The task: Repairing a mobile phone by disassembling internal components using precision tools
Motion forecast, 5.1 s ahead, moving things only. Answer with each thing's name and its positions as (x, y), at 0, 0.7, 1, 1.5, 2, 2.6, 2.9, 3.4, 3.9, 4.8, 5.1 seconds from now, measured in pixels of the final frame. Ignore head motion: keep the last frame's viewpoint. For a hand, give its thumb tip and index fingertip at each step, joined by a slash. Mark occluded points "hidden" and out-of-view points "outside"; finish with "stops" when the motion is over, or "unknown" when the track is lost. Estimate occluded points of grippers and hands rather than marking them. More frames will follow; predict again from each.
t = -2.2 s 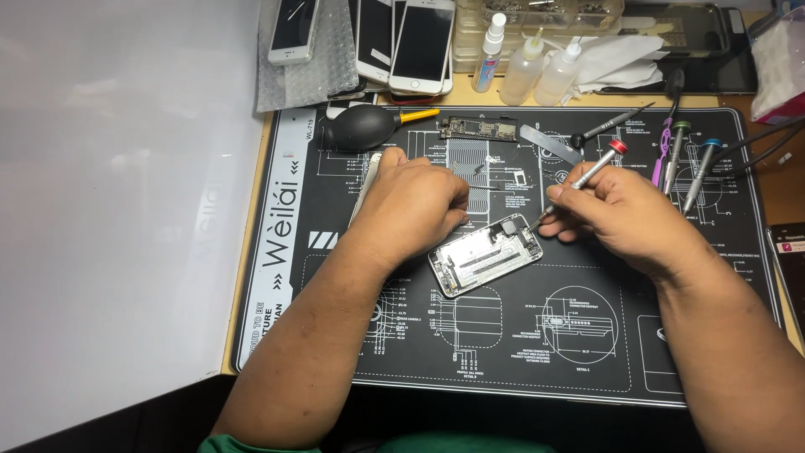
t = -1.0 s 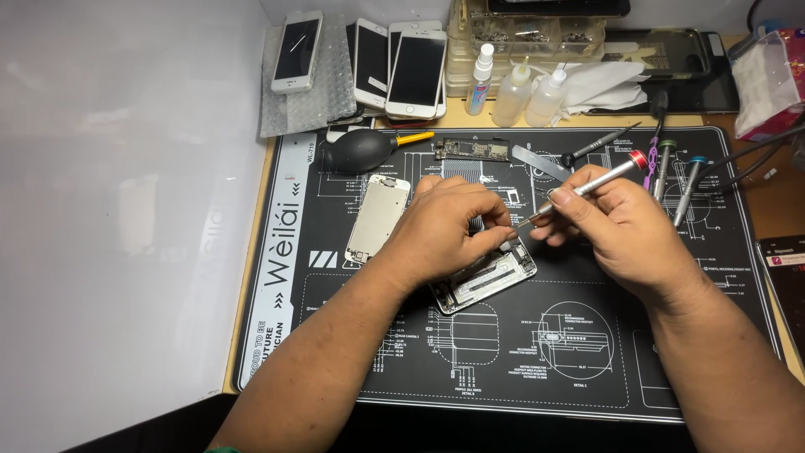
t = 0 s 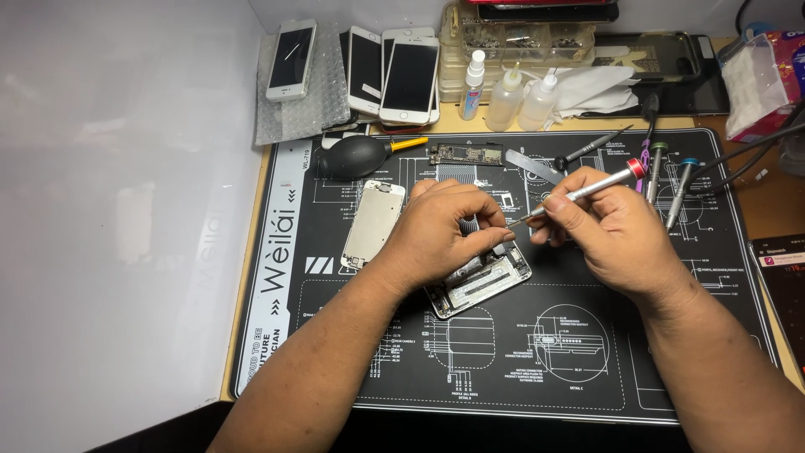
silver precision screwdriver with red cap: (579, 194) (579, 193) (576, 196) (577, 195) (573, 198) (570, 202) (571, 201) (575, 202) (574, 203) (578, 212) (562, 224)
left hand: (512, 236)/(497, 231) (512, 235)/(496, 230) (511, 235)/(496, 232) (511, 233)/(495, 230) (509, 233)/(490, 231) (503, 231)/(486, 230) (505, 233)/(487, 232) (504, 228)/(489, 229) (507, 231)/(489, 230) (495, 254)/(490, 247) (499, 263)/(486, 255)
right hand: (551, 200)/(549, 210) (552, 198)/(550, 210) (547, 203)/(547, 210) (547, 203)/(547, 209) (544, 206)/(543, 211) (541, 217)/(538, 208) (542, 216)/(538, 209) (545, 216)/(542, 207) (542, 218)/(540, 208) (550, 226)/(546, 223) (539, 239)/(536, 248)

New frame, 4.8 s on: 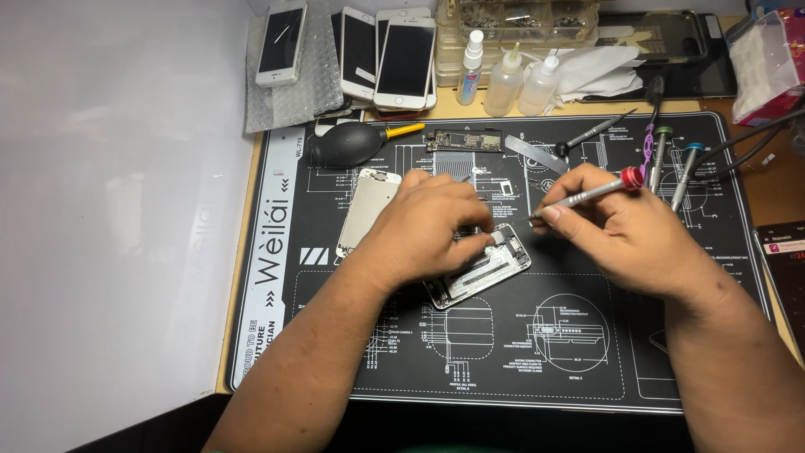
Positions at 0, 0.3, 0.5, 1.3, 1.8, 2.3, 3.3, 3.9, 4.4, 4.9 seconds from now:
silver precision screwdriver with red cap: (579, 199) (561, 212) (557, 214) (554, 218) (545, 226) (533, 208) (522, 215) (522, 209) (522, 214) (541, 191)
left hand: (493, 243)/(487, 235) (496, 252)/(484, 244) (496, 253)/(483, 247) (498, 282)/(477, 256) (490, 292)/(481, 255) (479, 297)/(488, 245) (472, 295)/(492, 238) (473, 297)/(491, 240) (486, 276)/(493, 240) (482, 285)/(484, 256)
right hand: (549, 213)/(545, 211) (537, 227)/(534, 236) (536, 228)/(533, 236) (533, 232)/(532, 233) (528, 244)/(529, 230) (521, 237)/(537, 157) (517, 220)/(512, 185) (519, 218)/(514, 177) (526, 236)/(512, 175) (529, 204)/(530, 182)

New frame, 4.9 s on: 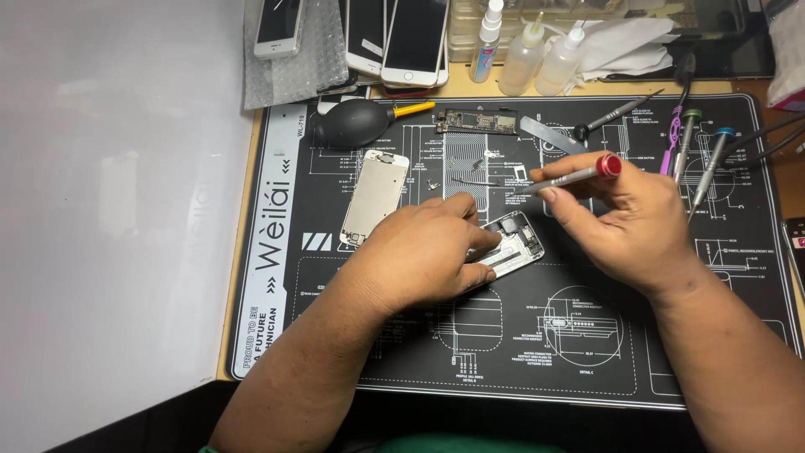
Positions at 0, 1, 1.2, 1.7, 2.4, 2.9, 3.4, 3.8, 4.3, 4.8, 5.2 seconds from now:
silver precision screwdriver with red cap: (562, 180) (585, 185) (589, 191) (589, 191) (588, 191) (589, 189) (591, 188) (633, 168) (673, 191) (660, 193) (652, 193)
left hand: (494, 278)/(496, 247) (496, 211)/(488, 194) (507, 214)/(496, 202) (501, 209)/(497, 208) (500, 210)/(494, 210) (506, 209)/(501, 203) (505, 206)/(502, 205) (518, 197)/(513, 193) (527, 209)/(528, 191) stops
right hand: (548, 194)/(551, 170) (570, 198)/(570, 181) (570, 202)/(570, 185) (566, 204)/(566, 183) (564, 203)/(563, 183) (565, 204)/(565, 182) (568, 201)/(569, 181) (609, 176)/(613, 163) (652, 191)/(666, 178) (635, 197)/(649, 177) (626, 201)/(645, 177)

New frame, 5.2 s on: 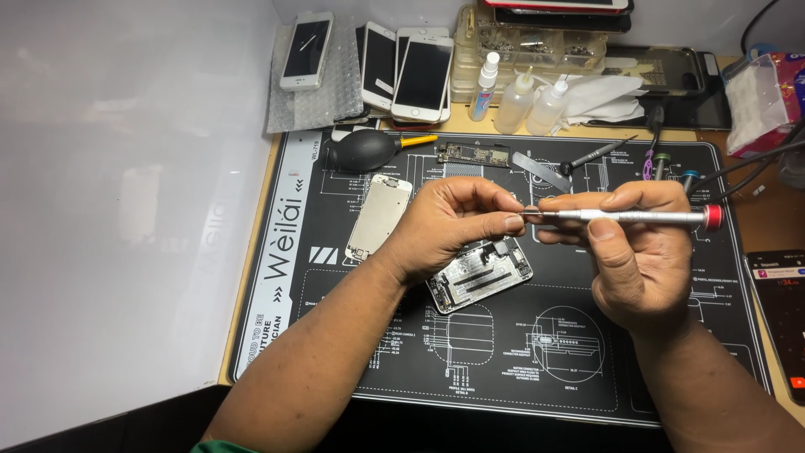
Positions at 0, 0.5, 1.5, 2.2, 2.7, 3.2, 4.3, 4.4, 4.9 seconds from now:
silver precision screwdriver with red cap: (621, 216) (627, 207) (560, 226) (553, 235) (534, 246) (535, 239) stops
left hand: (517, 226)/(518, 210) (511, 228)/(508, 219) (492, 283)/(491, 261) (490, 282)/(495, 255) (491, 282)/(497, 252) (488, 282)/(491, 255) (488, 282)/(492, 255) (486, 281)/(494, 256) (497, 277)/(493, 265)
right hand: (600, 222)/(615, 203) (604, 217)/(614, 200) (547, 238)/(534, 247) (541, 250)/(540, 242) (523, 256)/(532, 248) (542, 246)/(534, 202) (544, 251)/(531, 208) (543, 245)/(532, 208) (539, 254)/(530, 208)

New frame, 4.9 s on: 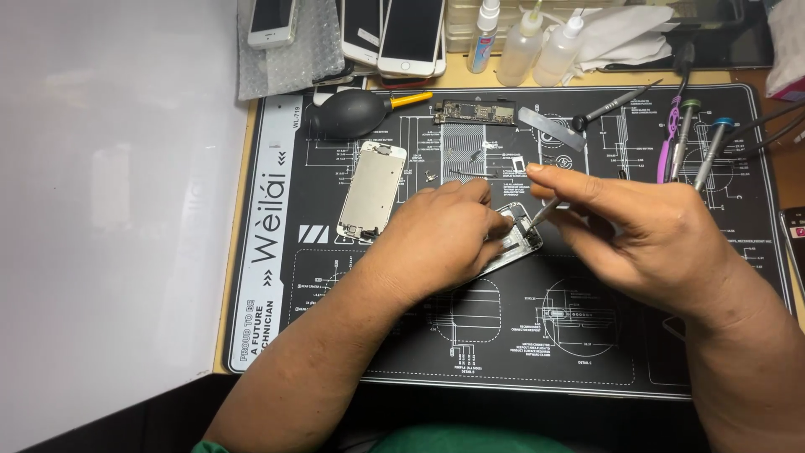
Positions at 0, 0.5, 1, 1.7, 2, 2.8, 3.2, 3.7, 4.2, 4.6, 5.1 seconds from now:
silver precision screwdriver with red cap: (548, 205) (550, 201) (552, 202) (589, 178) (608, 146) (588, 135) (585, 134) (594, 140) (604, 139) (608, 137) (598, 144)
left hand: (502, 249)/(497, 235) (489, 284)/(506, 230) (489, 280)/(502, 233) (491, 281)/(505, 231) (525, 215)/(514, 192) (461, 193)/(461, 203) (460, 192)/(464, 200) (524, 196)/(512, 188) (495, 189)/(499, 183) (494, 192)/(502, 182) (523, 194)/(521, 178)
right hand: (550, 223)/(539, 171) (545, 220)/(538, 163) (547, 223)/(536, 170) (580, 190)/(604, 120) (598, 154)/(663, 69) (583, 138)/(619, 75) (579, 138)/(616, 75) (585, 149)/(644, 82) (589, 147)/(651, 83) (596, 142)/(654, 80) (584, 153)/(636, 91)

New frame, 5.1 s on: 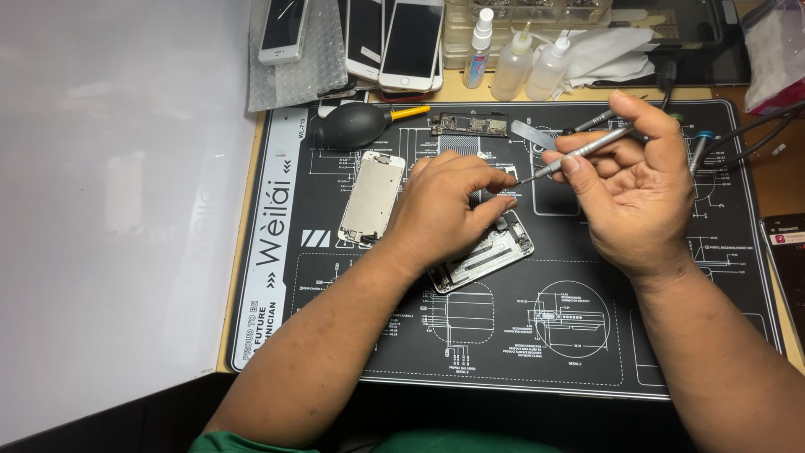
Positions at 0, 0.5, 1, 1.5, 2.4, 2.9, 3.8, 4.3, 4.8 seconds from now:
silver precision screwdriver with red cap: (580, 152) (581, 151) (583, 151) (620, 168) (616, 169) (580, 192) (566, 200) (564, 201) (553, 206)
left hand: (514, 200)/(511, 185) (500, 188)/(507, 184) (507, 180)/(509, 187) (497, 160)/(511, 160) (505, 166)/(523, 168) (500, 221)/(495, 217) (505, 251)/(507, 251) (497, 251)/(504, 254) (497, 251)/(508, 253)
right hand: (568, 161)/(612, 104) (570, 161)/(618, 103) (572, 158)/(623, 103) (598, 170)/(704, 121) (595, 171)/(672, 144) (565, 204)/(586, 159) (557, 207)/(569, 165) (553, 211)/(564, 168) (545, 220)/(547, 177)

